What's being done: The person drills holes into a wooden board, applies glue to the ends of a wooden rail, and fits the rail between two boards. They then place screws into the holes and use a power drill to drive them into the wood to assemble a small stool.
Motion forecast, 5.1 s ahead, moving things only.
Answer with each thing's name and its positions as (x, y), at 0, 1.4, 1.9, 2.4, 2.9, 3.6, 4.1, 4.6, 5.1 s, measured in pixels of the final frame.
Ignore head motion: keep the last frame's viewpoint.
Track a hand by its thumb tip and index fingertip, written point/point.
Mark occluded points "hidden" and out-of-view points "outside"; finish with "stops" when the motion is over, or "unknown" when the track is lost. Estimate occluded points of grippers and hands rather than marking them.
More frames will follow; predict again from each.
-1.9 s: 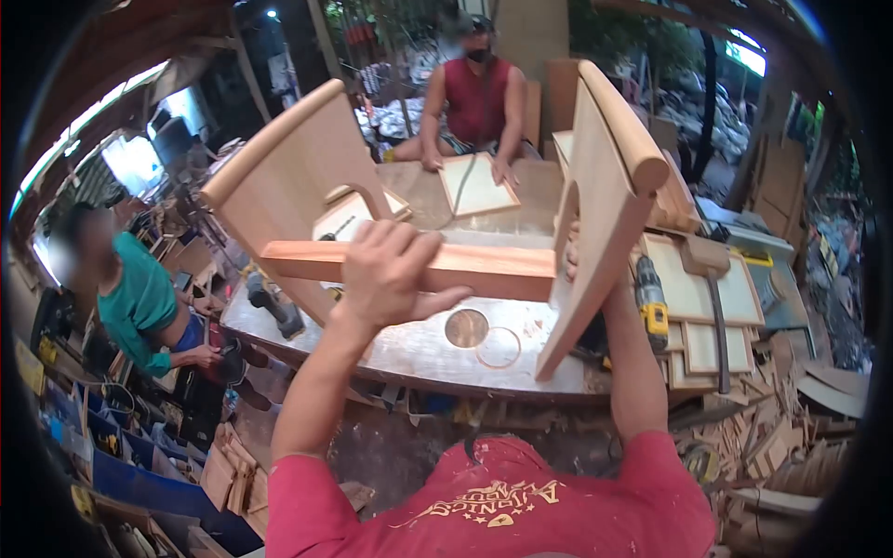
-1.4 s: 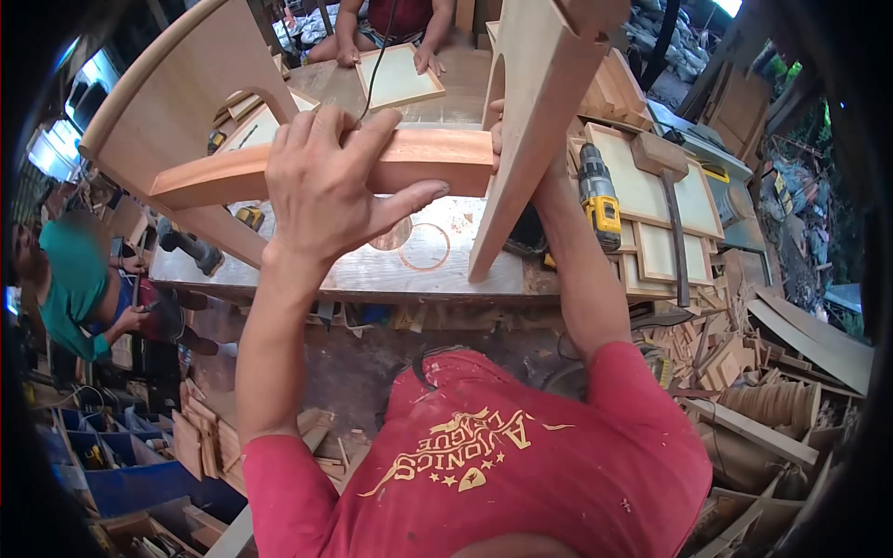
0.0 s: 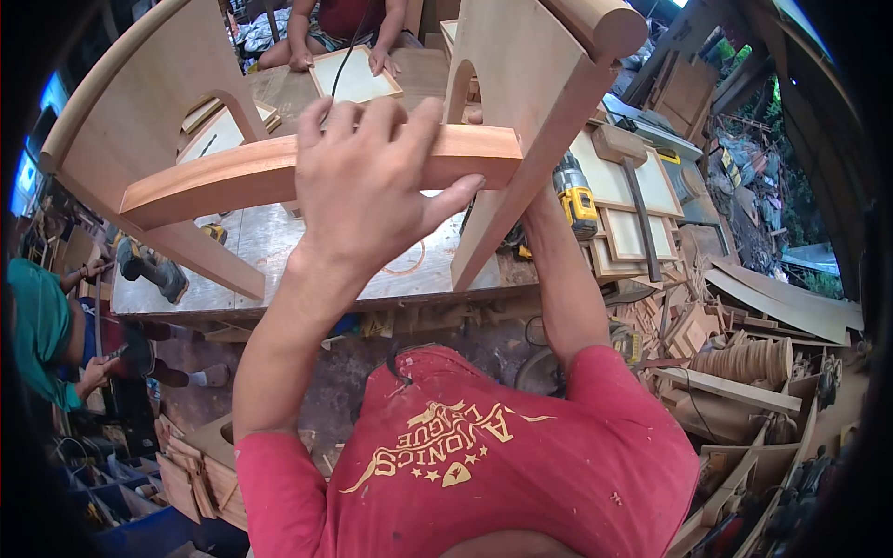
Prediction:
left hand: (470, 184)/(434, 118) (492, 182)/(470, 122) (496, 181)/(469, 123) (495, 181)/(468, 125) (497, 181)/(466, 124) (497, 181)/(470, 125) stops
right hand: (506, 117)/(483, 113) (504, 123)/(474, 120) (499, 126)/(470, 121) (495, 123)/(466, 119) (498, 120)/(469, 118) (556, 131)/(526, 118) (565, 133)/(515, 103) (568, 133)/(520, 97) (572, 140)/(522, 101)

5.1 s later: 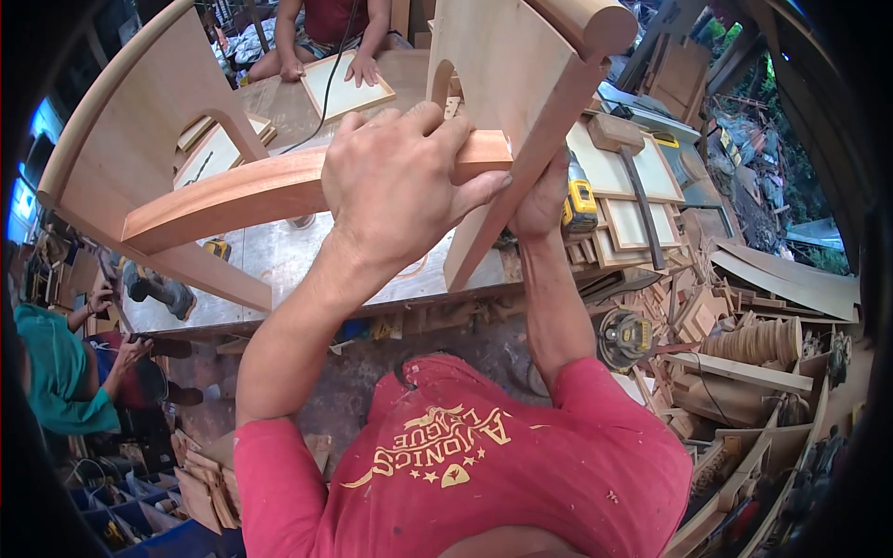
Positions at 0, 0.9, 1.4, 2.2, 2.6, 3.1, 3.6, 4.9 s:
left hand: (490, 185)/(462, 133) (494, 185)/(461, 131) (493, 185)/(464, 132) (495, 186)/(462, 132) (490, 186)/(457, 131) (486, 176)/(467, 123) (424, 277)/(403, 247) (501, 197)/(492, 166)
right hand: (563, 137)/(510, 100) (560, 138)/(503, 110) (540, 118)/(476, 103) (547, 117)/(475, 105) (513, 141)/(514, 124) (458, 199)/(527, 144) (465, 213)/(526, 155) (484, 206)/(525, 159)

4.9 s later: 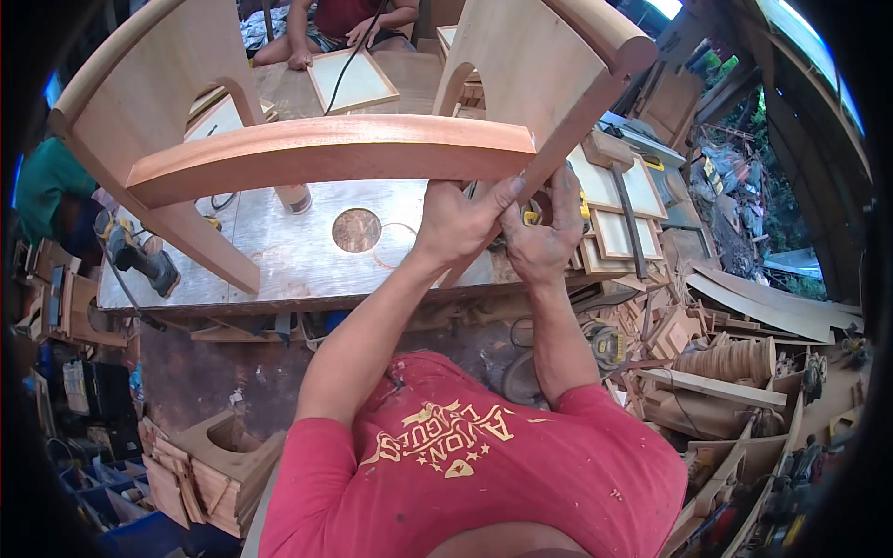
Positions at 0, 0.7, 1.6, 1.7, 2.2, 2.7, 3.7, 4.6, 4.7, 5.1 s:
wooden side board with arch cutout: (536, 95) (537, 95) (527, 85) (528, 89) (523, 88) (522, 88) (521, 83) (523, 81) (518, 81) (513, 79)
left hand: (522, 185)/(514, 158) (522, 185)/(505, 149) (523, 181)/(508, 152) (522, 180)/(509, 152) (526, 194)/(512, 165) (521, 186)/(508, 160) (518, 181)/(511, 154) (519, 173)/(508, 149) (515, 175)/(504, 147) (514, 179)/(499, 144)
right hand: (503, 193)/(545, 154) (504, 197)/(548, 157) (581, 44)/(603, 0) (583, 46)/(605, 3) (580, 39)/(608, 1) (579, 36)/(607, 1) (583, 30)/(614, 2) (580, 28)/(610, 1) (575, 27)/outside (574, 26)/outside

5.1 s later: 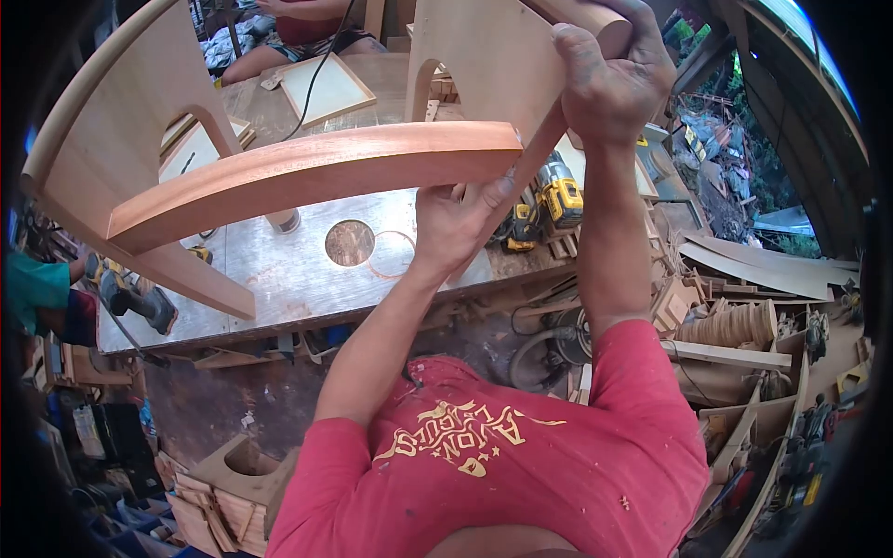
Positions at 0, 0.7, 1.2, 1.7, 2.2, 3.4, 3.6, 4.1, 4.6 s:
right hand: (569, 26)/outside (579, 26)/outside (578, 24)/outside (577, 25)/outside (580, 27)/outside (580, 37)/outside (577, 37)/outside (615, 100)/(639, 54) (475, 308)/(495, 277)

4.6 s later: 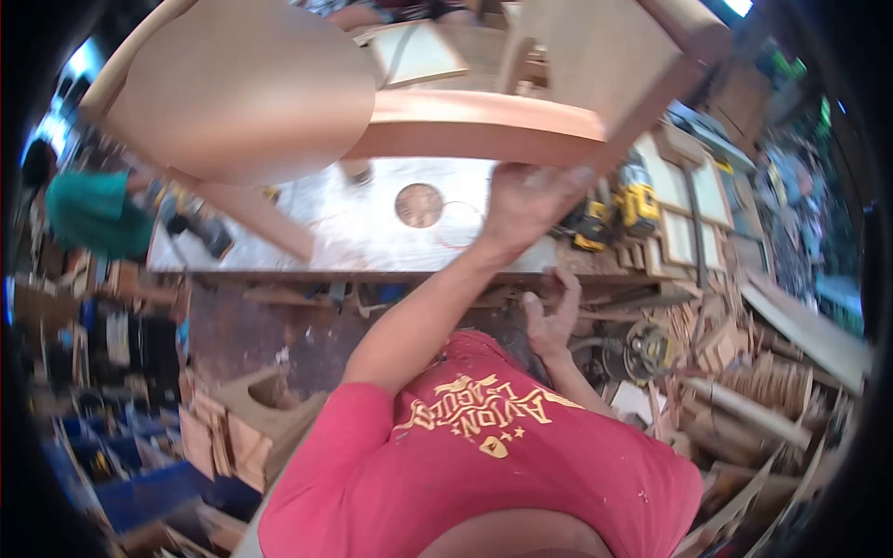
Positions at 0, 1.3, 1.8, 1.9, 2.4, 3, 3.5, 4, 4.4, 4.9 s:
curved reddish wooden rail: (384, 124) (398, 123) (424, 122) (433, 120) (433, 120) (457, 120) (441, 120) (426, 121) (426, 122) (417, 123)
wooden side board with arch cutout: (607, 84) (612, 98) (580, 117) (579, 115) (575, 92) (574, 86) (573, 90) (576, 92) (584, 97) (581, 103)
left hand: (587, 174)/(576, 148) (589, 172)/(574, 139) (572, 171)/(556, 137) (573, 170)/(557, 135) (571, 173)/(555, 137) (569, 169)/(546, 129) (564, 166)/(551, 134) (568, 168)/(555, 138) (577, 171)/(562, 135) (578, 170)/(557, 132)
right hand: (528, 296)/(555, 269) (595, 220)/(629, 167) (561, 205)/(564, 199) (554, 196)/(558, 195) (556, 179)/(554, 177) (624, 164)/(630, 153) (635, 167)/(642, 155) (629, 163)/(619, 163) (638, 165)/(619, 156) (632, 154)/(608, 172)

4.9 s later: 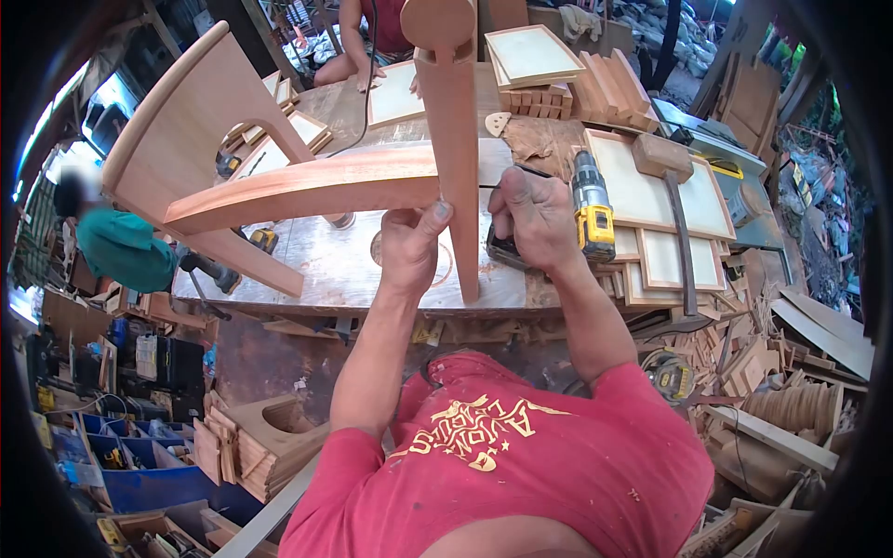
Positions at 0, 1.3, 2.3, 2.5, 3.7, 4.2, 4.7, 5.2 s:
wooden side board with arch cutout: (451, 137) (456, 110) (458, 104) (466, 120) (478, 121) (472, 119) (462, 113) (464, 110)
worn black and yellow cordless driver: (208, 268) (208, 268) (200, 265) (189, 306) (380, 249) (355, 248) stops
left hand: (443, 207)/(441, 170) (249, 282)/(246, 273) (185, 259)/(177, 268) (170, 309)/(162, 310) (406, 264)/(359, 234) (451, 225)/(450, 190) (464, 212)/(438, 152) (456, 207)/(446, 155)
right hand: (500, 177)/(493, 202) (447, 233)/(502, 159) (435, 230)/(499, 171) (432, 231)/(497, 172) (433, 273)/(487, 206) (437, 266)/(492, 203) stops

